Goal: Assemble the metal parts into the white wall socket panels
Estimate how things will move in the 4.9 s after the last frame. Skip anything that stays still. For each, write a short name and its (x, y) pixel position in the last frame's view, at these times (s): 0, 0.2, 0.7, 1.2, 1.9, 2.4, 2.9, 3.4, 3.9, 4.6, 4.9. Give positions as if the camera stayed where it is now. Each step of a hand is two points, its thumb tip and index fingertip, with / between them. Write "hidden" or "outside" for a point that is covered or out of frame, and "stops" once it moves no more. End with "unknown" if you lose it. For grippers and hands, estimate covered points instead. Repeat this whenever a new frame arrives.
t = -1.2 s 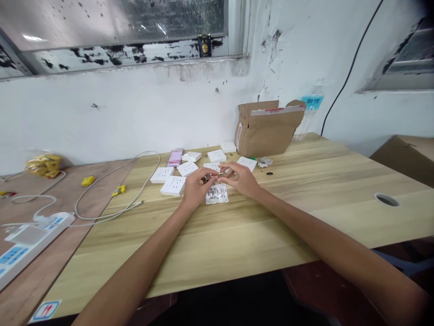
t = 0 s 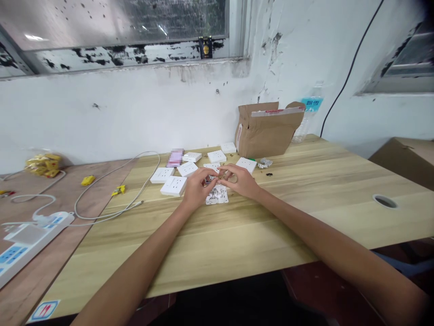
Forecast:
left hand: (217, 178)/(218, 176) (217, 178)/(218, 176) (213, 175)/(214, 174) (210, 182)/(212, 182) (207, 180)/(209, 181) (197, 180)/(201, 181) (204, 185)/(205, 185) (202, 186)/(206, 182) (200, 180)/(205, 180) (198, 184)/(202, 185) (200, 184)/(202, 187)

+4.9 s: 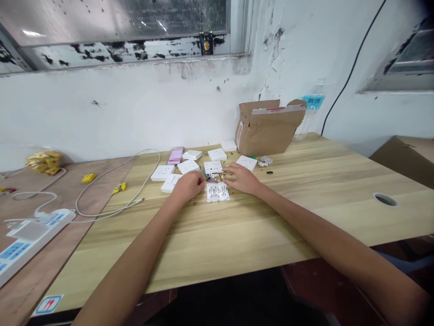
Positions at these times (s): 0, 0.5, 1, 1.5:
small metal terminal part: (224, 178) (225, 178) (227, 173) (228, 170)
left hand: (200, 182)/(202, 185) (203, 183)/(206, 183) (224, 199)/(229, 192) (227, 199)/(235, 194)
right hand: (224, 180)/(221, 172) (227, 179)/(222, 170) (230, 178)/(222, 167) (229, 169)/(235, 180)

